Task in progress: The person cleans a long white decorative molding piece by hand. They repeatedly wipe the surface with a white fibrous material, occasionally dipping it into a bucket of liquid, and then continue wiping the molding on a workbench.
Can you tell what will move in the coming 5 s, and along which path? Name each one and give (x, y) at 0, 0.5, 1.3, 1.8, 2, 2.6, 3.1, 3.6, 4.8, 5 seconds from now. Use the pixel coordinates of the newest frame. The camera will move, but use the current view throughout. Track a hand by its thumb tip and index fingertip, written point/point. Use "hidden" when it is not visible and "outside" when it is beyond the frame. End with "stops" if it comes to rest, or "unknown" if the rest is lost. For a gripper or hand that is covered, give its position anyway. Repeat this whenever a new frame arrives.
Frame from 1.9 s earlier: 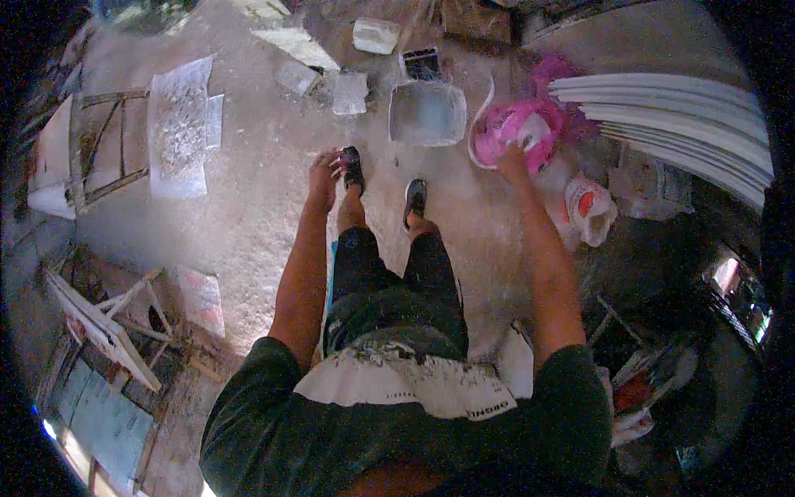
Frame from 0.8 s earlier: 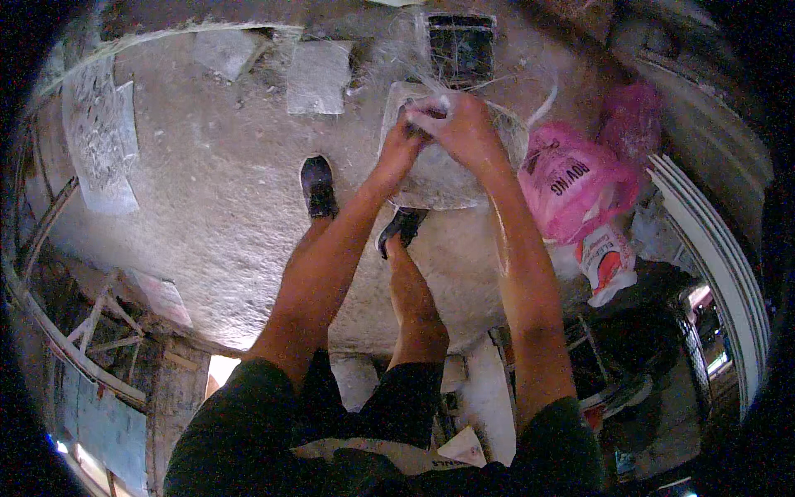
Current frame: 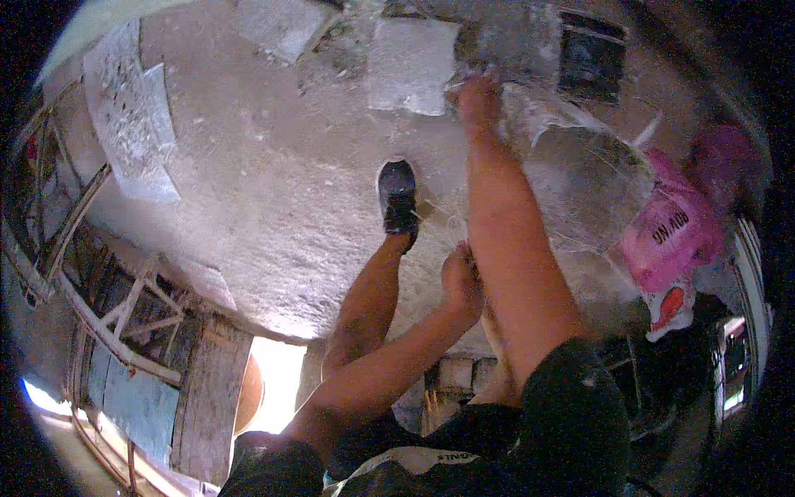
bundle of white fibre strands: (455, 241) (476, 242) (481, 222) (484, 230) (478, 228) (468, 249) (469, 245) (470, 240) (437, 231) (431, 228)
left hand: (463, 245)/(481, 244) (459, 230)/(473, 230) (459, 203)/(476, 196) (471, 217)/(481, 219) (467, 219)/(479, 220) (481, 251)/(501, 248) (500, 255)/(513, 249) (461, 235)/(466, 231) (454, 250)/(468, 248) (447, 247)/(461, 244)
right hand: (469, 88)/(479, 79) (516, 79)/(527, 74) (547, 173)/(563, 129) (559, 62)/(568, 62) (497, 67)/(498, 55) (481, 77)/(488, 77) (482, 58)/(487, 51) (556, 69)/(567, 60) (472, 118)/(483, 110) (466, 96)/(478, 89)

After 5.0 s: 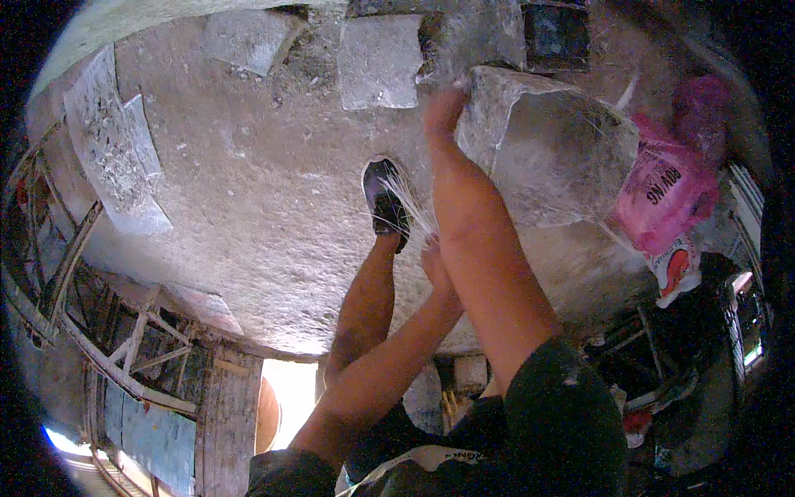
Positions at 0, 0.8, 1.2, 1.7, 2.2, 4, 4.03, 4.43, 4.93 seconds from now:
bundle of white fibre strands: (419, 216) (426, 224) (436, 230) (449, 237) (416, 196) hidden hidden hidden outside
left hand: (438, 233)/(452, 227) (449, 245)/(459, 241) (464, 249)/(476, 246) (429, 229)/(438, 229) (411, 201)/(423, 196) unknown
right hand: (436, 83)/(448, 74) (426, 124)/(430, 114) (435, 130)/(443, 118) (493, 126)/(493, 114) (514, 138)/(519, 129) unknown

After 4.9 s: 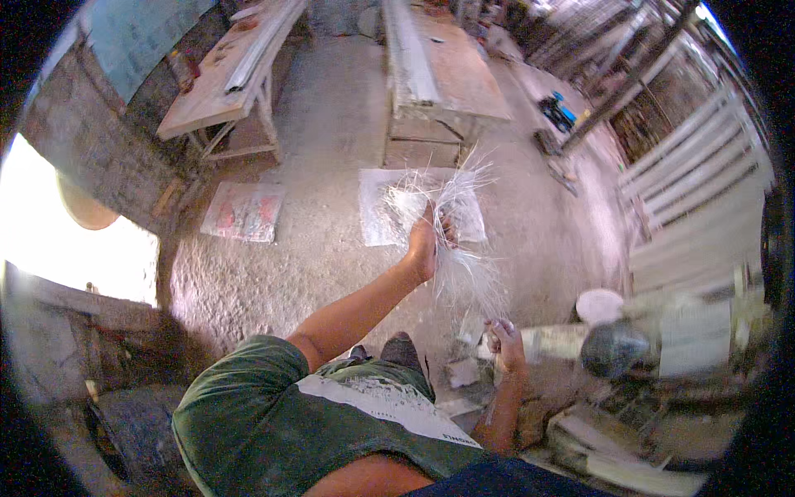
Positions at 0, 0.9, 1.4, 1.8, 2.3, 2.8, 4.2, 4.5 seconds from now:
bundle of white fibre strands: (450, 239) (221, 106) (171, 120) (192, 98) (202, 71) (193, 86) (187, 115) (188, 117)
left hand: (428, 201)/(441, 218) (186, 126)/(191, 123) (162, 155)/(163, 152) (183, 101)/(185, 97) (187, 71)/(186, 73) (186, 83)/(179, 90) (177, 117)/(177, 114) (179, 119)/(179, 116)
right hand: (493, 322)/(486, 323) (280, 72)/(282, 77) (238, 54)/(238, 55) (241, 57)/(226, 58) (239, 45)/(238, 50) (253, 41)/(247, 42) (261, 42)/(251, 44) (247, 60)/(242, 62)

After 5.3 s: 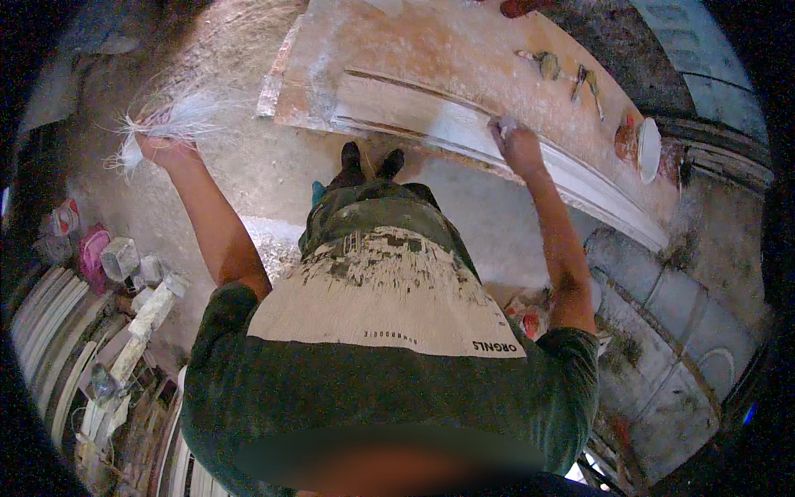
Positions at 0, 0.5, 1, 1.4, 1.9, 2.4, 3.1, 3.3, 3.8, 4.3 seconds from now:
bundle of white fibre strands: (168, 124) (178, 112) (248, 65) (132, 102) (379, 84) (389, 76) (417, 82) (518, 113) (452, 81) (404, 81)
left hand: (132, 127)/(144, 101) (148, 105)/(161, 88) (214, 35)/(231, 31) (105, 99)/(125, 74) (322, 33)/(350, 32) (323, 35)/(351, 37) (407, 57)/(422, 47) (508, 67)/(520, 69) (400, 36)/(410, 23) (390, 61)/(406, 46)
right hand: (493, 129)/(499, 127) (521, 140)/(530, 124) (386, 112)/(383, 87) (434, 133)/(431, 114) (414, 130)/(433, 90) (550, 178)/(546, 165) (584, 183)/(592, 162) (558, 168)/(569, 129) (557, 171)/(553, 156) (565, 158)/(576, 138)

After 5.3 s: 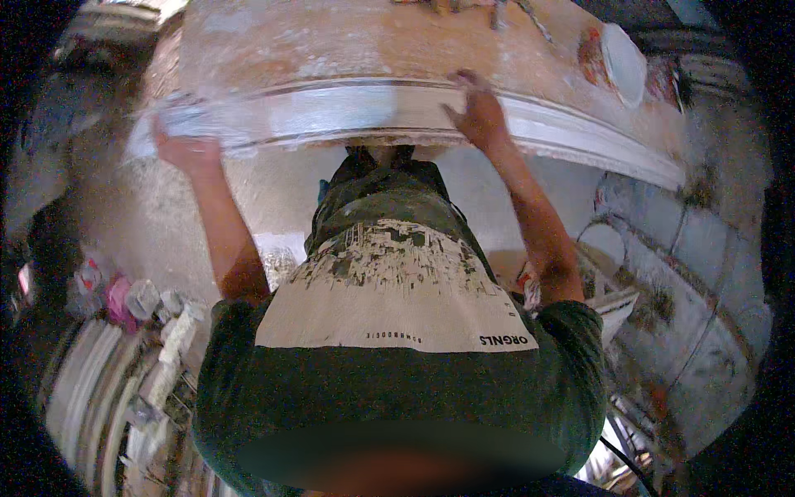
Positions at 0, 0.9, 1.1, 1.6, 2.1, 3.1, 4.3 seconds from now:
bundle of white fibre strands: (184, 122) (164, 164) (147, 193) (189, 143) (264, 81) (266, 74) (317, 66)
left hand: (165, 122)/(179, 97) (142, 178)/(144, 151) (132, 205)/(131, 183) (165, 139)/(164, 125) (222, 74)/(231, 58) (210, 68)/(222, 52) (262, 46)/(283, 32)
right hand: (442, 108)/(450, 74) (468, 112)/(468, 102) (451, 113)/(447, 97) (517, 112)/(531, 91) (362, 104)/(358, 89) (329, 102)/(324, 67) (412, 105)/(408, 88)

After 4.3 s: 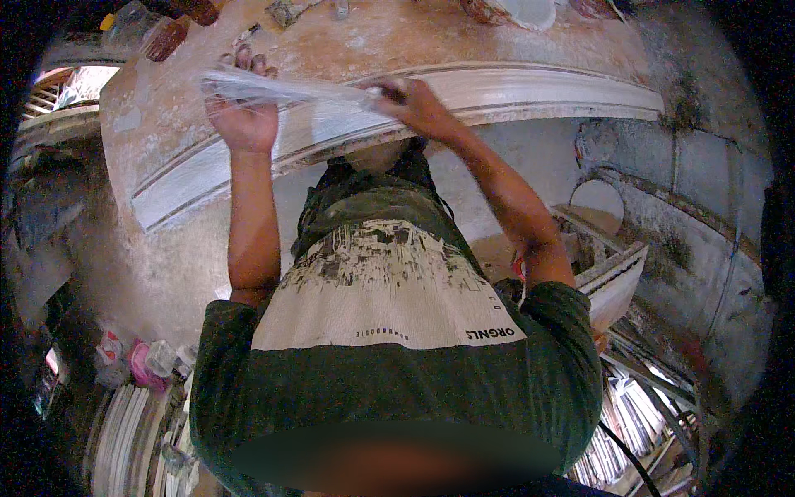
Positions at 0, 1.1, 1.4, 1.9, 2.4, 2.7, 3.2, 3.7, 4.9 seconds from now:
bundle of white fibre strands: (267, 88) (240, 126) (211, 160) (180, 197) (146, 225) (148, 217) (262, 127) (191, 159) (223, 147)
left hand: (210, 80)/(226, 62) (184, 134)/(192, 119) (161, 166)/(166, 163) (147, 202)/(154, 201) (126, 231)/(128, 226) (129, 221)/(131, 218) (207, 126)/(214, 111) (154, 168)/(157, 157) (197, 147)/(208, 128)
right hand: (371, 105)/(364, 91) (349, 106)/(347, 98) (408, 96)/(407, 90) (458, 110)/(451, 99) (500, 93)/(499, 85) (542, 99)/(540, 88) (320, 139)/(307, 92) (409, 124)/(402, 116) (473, 105)/(463, 91)

